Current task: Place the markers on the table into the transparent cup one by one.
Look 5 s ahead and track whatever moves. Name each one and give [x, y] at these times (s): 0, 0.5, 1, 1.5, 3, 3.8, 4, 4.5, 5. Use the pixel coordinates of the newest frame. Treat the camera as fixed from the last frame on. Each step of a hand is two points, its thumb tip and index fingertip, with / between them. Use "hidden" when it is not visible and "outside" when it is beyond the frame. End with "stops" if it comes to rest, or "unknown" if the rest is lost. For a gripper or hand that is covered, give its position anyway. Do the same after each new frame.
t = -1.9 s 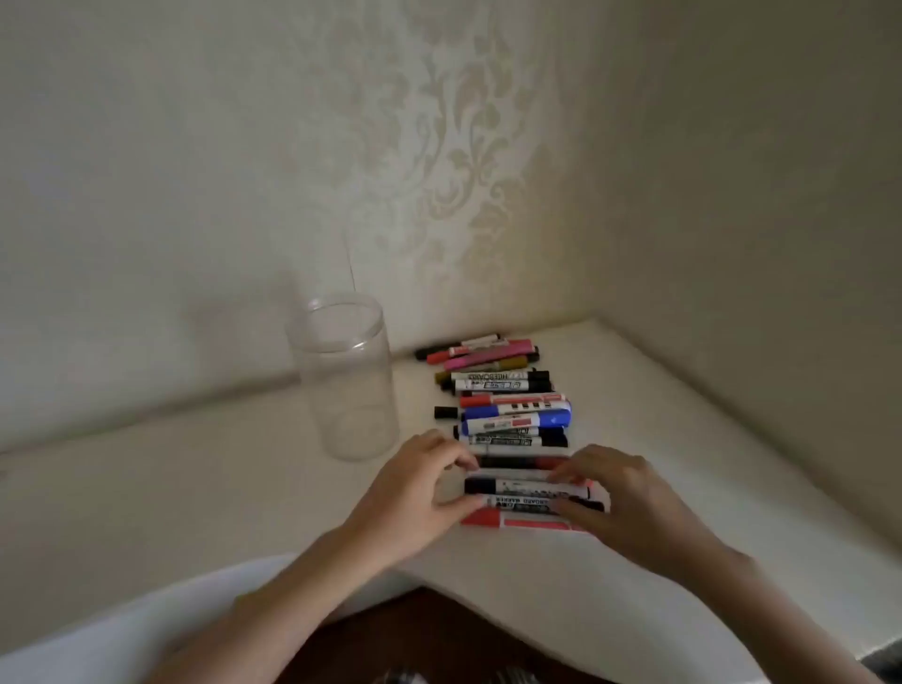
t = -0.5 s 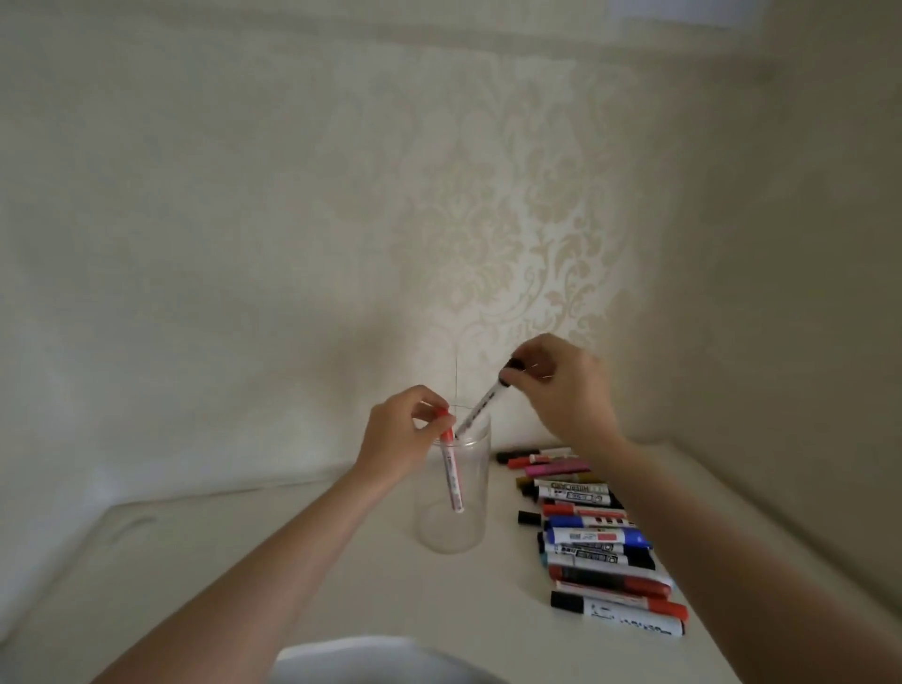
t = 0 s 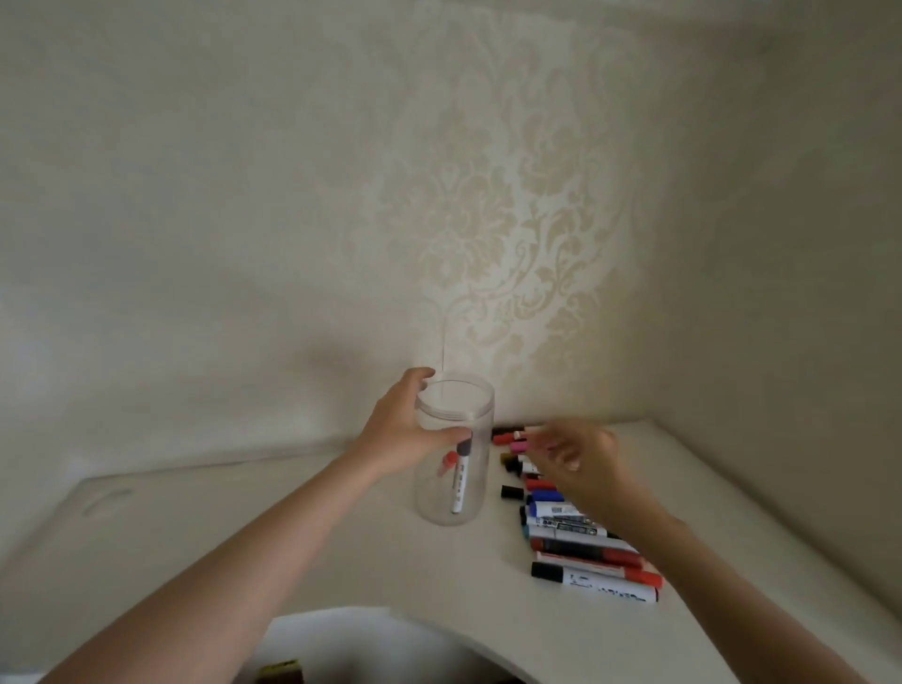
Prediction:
black-capped white marker: [595, 582] [595, 582] [590, 597] [529, 448] hidden hidden hidden hidden hidden
bunch of red and black pens: [593, 558] [593, 558] [597, 570] [605, 572] [481, 480] stops
blue double-ended marker: hidden hidden hidden hidden hidden [574, 543] [573, 553] [589, 449] [457, 415]
bunch of white markers with black and teal ends: [575, 530] [575, 530] [575, 530] [575, 530] [584, 528] [593, 538] [595, 541] [604, 546] [607, 541]
left hand: [471, 432]/[433, 368] [570, 547]/[579, 505] [550, 580]/[562, 556] [507, 406]/[508, 391] [559, 532]/[567, 500] [553, 545]/[562, 515] [545, 546]/[558, 515] [560, 426]/[557, 428] [470, 368]/[460, 374]
right hand: [527, 453]/[526, 442] [607, 592]/[606, 545] [615, 576]/[606, 560] [624, 600]/[613, 576] [596, 537]/[596, 512] [598, 554]/[596, 533] [615, 565]/[608, 548] [628, 559]/[622, 548] [637, 541]/[631, 541]

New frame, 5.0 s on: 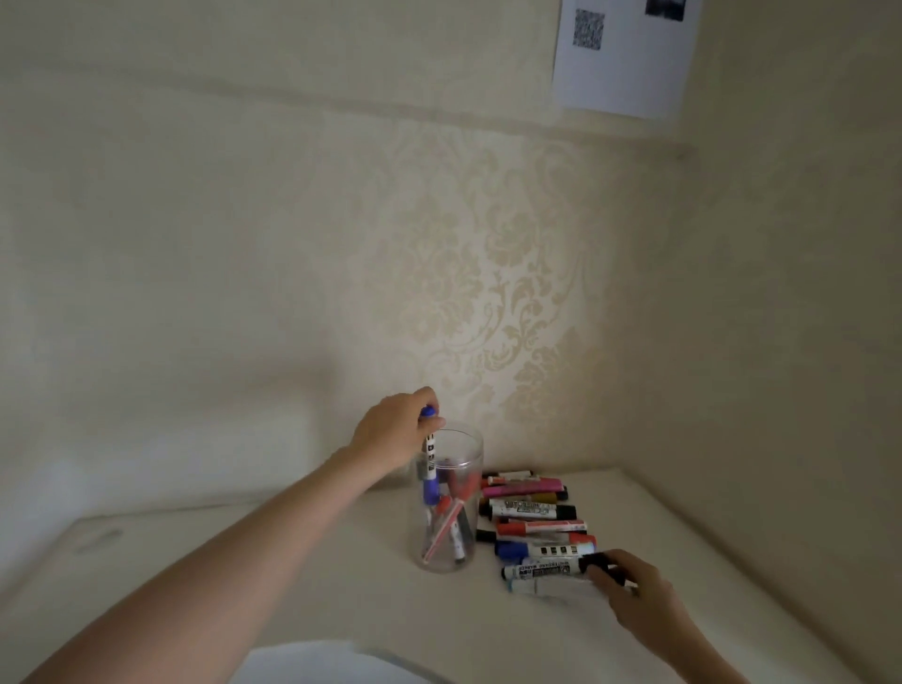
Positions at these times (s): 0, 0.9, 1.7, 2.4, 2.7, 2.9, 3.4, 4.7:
transparent plastic cup: [448, 498] [448, 498] [448, 498] [448, 498] [448, 498] [448, 498] [448, 498] [473, 515]
blue double-ended marker: [430, 457] [482, 543] stops
bunch of white markers with black and teal ends: [561, 574] [574, 443] [452, 510] [452, 510] [452, 510] [452, 510] [452, 510] hidden
blue-capped white marker: [545, 550] [545, 550] [545, 550] [564, 469] [505, 383] [469, 409] [448, 513] hidden
bunch of red- and black-capped markers: hidden [539, 526] [539, 526] [539, 526] [539, 526] [539, 526] [539, 526] [600, 469]
left hand: [439, 413]/[431, 418] [447, 377]/[443, 355] [441, 442]/[438, 426] [449, 440]/[447, 433] [454, 423]/[454, 438] [421, 413]/[429, 415] [422, 423]/[432, 439] [491, 452]/[448, 437]
right hand: [591, 576]/[585, 576] [581, 428]/[580, 425] [458, 422]/[463, 386] [565, 469]/[583, 462] [513, 367]/[520, 353] [464, 390]/[476, 369] [439, 443]/[450, 451] [593, 485]/[596, 492]

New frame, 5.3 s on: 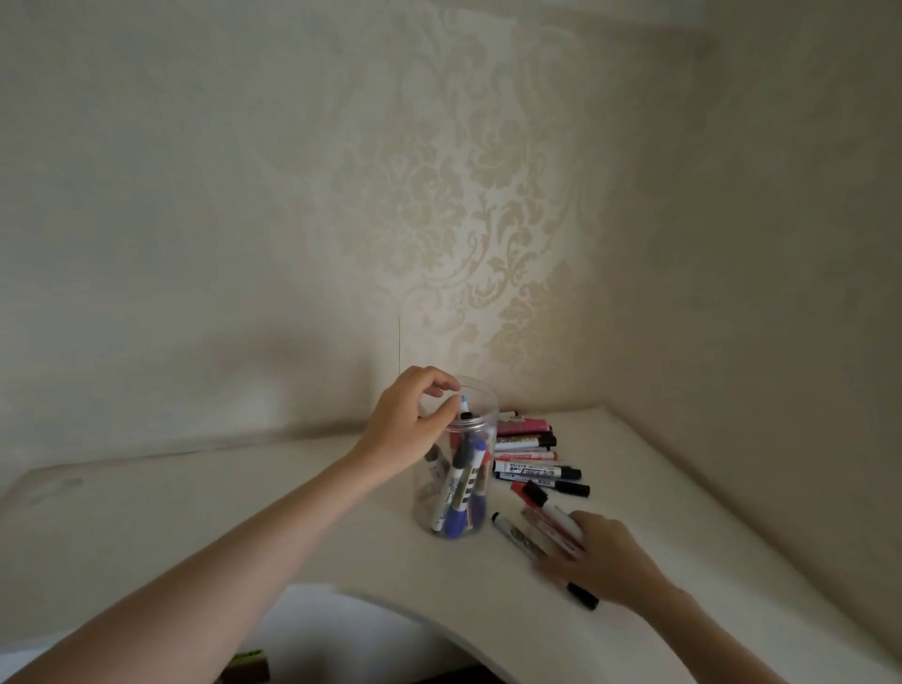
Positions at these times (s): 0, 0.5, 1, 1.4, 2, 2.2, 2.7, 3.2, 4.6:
bunch of red- and black-capped markers: [558, 519] [547, 339] [526, 362] [485, 392] [458, 407] [449, 391] [454, 389] [477, 393] [480, 432]
black-capped white marker: [541, 558] [522, 369] [435, 383] hidden hidden hidden hidden hidden hidden
left hand: [458, 398]/[460, 389] [487, 325]/[478, 326] [442, 345]/[439, 326] [441, 388]/[441, 390] [437, 397]/[433, 386] [438, 395]/[442, 383] [461, 386]/[457, 368] [449, 400]/[458, 406] [484, 485]/[478, 400]
right hand: [535, 561]/[559, 548] [518, 375]/[533, 375] [516, 370]/[524, 381] [486, 381]/[498, 395] [450, 399]/[465, 390] [431, 381]/[440, 365] [451, 387]/[449, 356] [470, 373]/[483, 359] [466, 397]/[480, 386]

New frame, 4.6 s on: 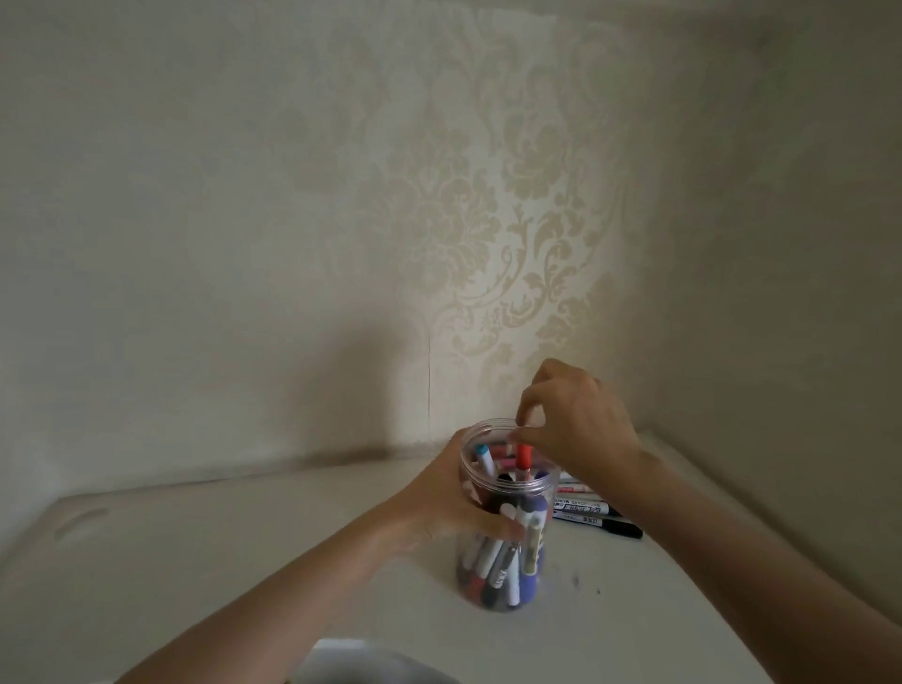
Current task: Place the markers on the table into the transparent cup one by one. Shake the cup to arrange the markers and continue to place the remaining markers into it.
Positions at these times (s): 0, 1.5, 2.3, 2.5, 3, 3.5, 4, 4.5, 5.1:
transparent plastic cup: [505, 519] [527, 535] [522, 521] stops
bunch of two black markers and one red marker: [592, 513] [592, 513] [592, 513] [592, 513] [592, 513] [592, 513] [592, 513] [591, 532] [652, 392]
left hand: [527, 536]/[517, 434] [557, 500]/[572, 485] [541, 474]/[529, 470] [514, 473]/[501, 472] [508, 469]/[476, 458] [507, 489]/[512, 458] [535, 457]/[534, 449] [516, 499]/[514, 438] [494, 491]/[502, 440]
right hand: [504, 431]/[519, 418] [517, 595]/[539, 461] [507, 557]/[527, 450] [510, 551]/[528, 454] [510, 555]/[528, 460] [511, 555]/[527, 459] [606, 526]/[611, 487] [591, 533]/[585, 506] [674, 431]/[677, 438]

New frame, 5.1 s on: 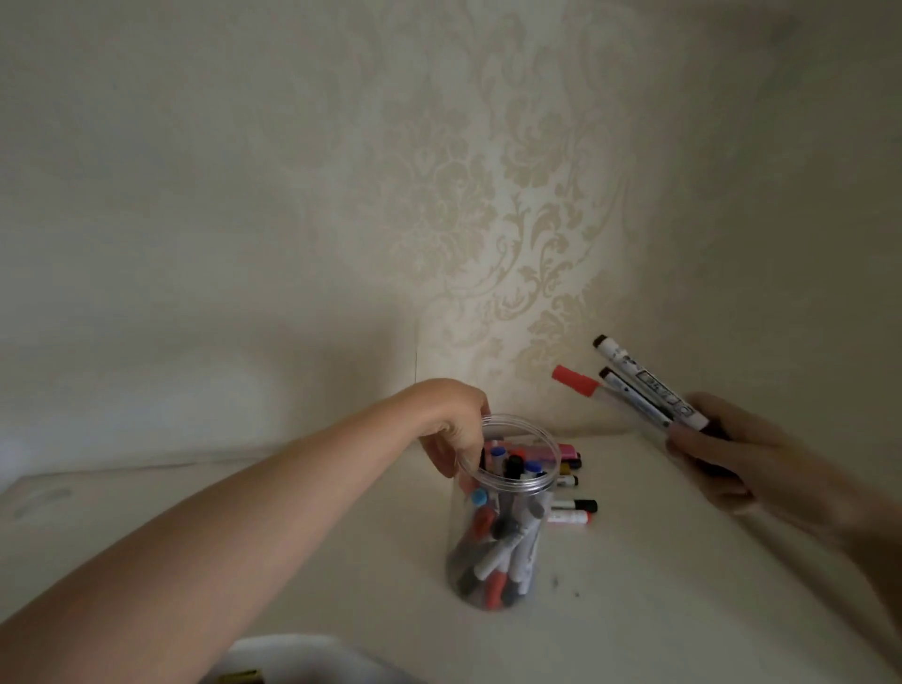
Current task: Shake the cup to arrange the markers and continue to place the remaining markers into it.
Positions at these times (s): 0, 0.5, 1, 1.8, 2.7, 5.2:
bunch of two black markers and one red marker: [645, 395] [508, 449] hidden hidden hidden hidden
pair of white markers with red and black ends: [568, 512] [568, 512] [568, 512] [563, 543] [551, 459] hidden
bunch of pink, black and white markers: [561, 453] [561, 453] [561, 453] [561, 453] hidden [571, 501]
left hand: [477, 490]/[488, 437] [449, 469]/[488, 418] [497, 421]/[493, 380] [496, 517]/[508, 391] [484, 513]/[482, 403] [496, 487]/[501, 473]
right hand: [666, 437]/[668, 444] [538, 449]/[540, 445] [486, 398]/[485, 395] [560, 548]/[553, 520] [560, 441]/[548, 438] [547, 502]/[549, 490]

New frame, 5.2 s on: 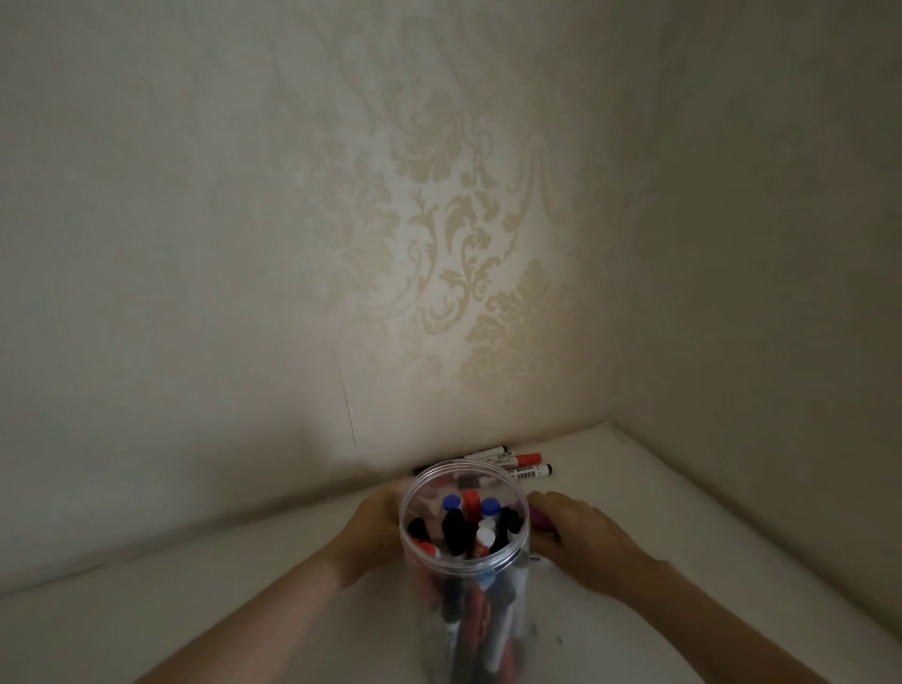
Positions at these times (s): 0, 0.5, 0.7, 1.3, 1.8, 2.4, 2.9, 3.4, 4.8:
transparent plastic cup: [469, 585] [469, 585] [469, 585] [469, 585] [469, 585] [469, 585] [469, 585] [469, 590] [360, 566]
yellow marker: hidden [318, 419] [408, 457] [430, 457] [432, 520] [431, 529] [435, 543] hidden hidden
bunch of pink, black and white markers: [543, 522] [574, 537] [561, 565] [576, 550] [644, 564] [630, 575] [724, 487] [478, 451] [525, 387]
left hand: [449, 531]/[454, 512] [287, 368]/[285, 348] [393, 381]/[401, 353] [429, 392]/[421, 375] [446, 454]/[452, 443] [458, 488]/[430, 483] [448, 503]/[440, 460] [454, 617]/[446, 467] [407, 584]/[310, 509]
right hand: [514, 531]/[516, 514] [574, 550]/[569, 540] [534, 584]/[547, 526] [616, 588]/[597, 541] [671, 578]/[667, 589] [658, 587]/[647, 593] [769, 495]/[769, 481] [479, 447]/[472, 444] [529, 385]/[538, 437]

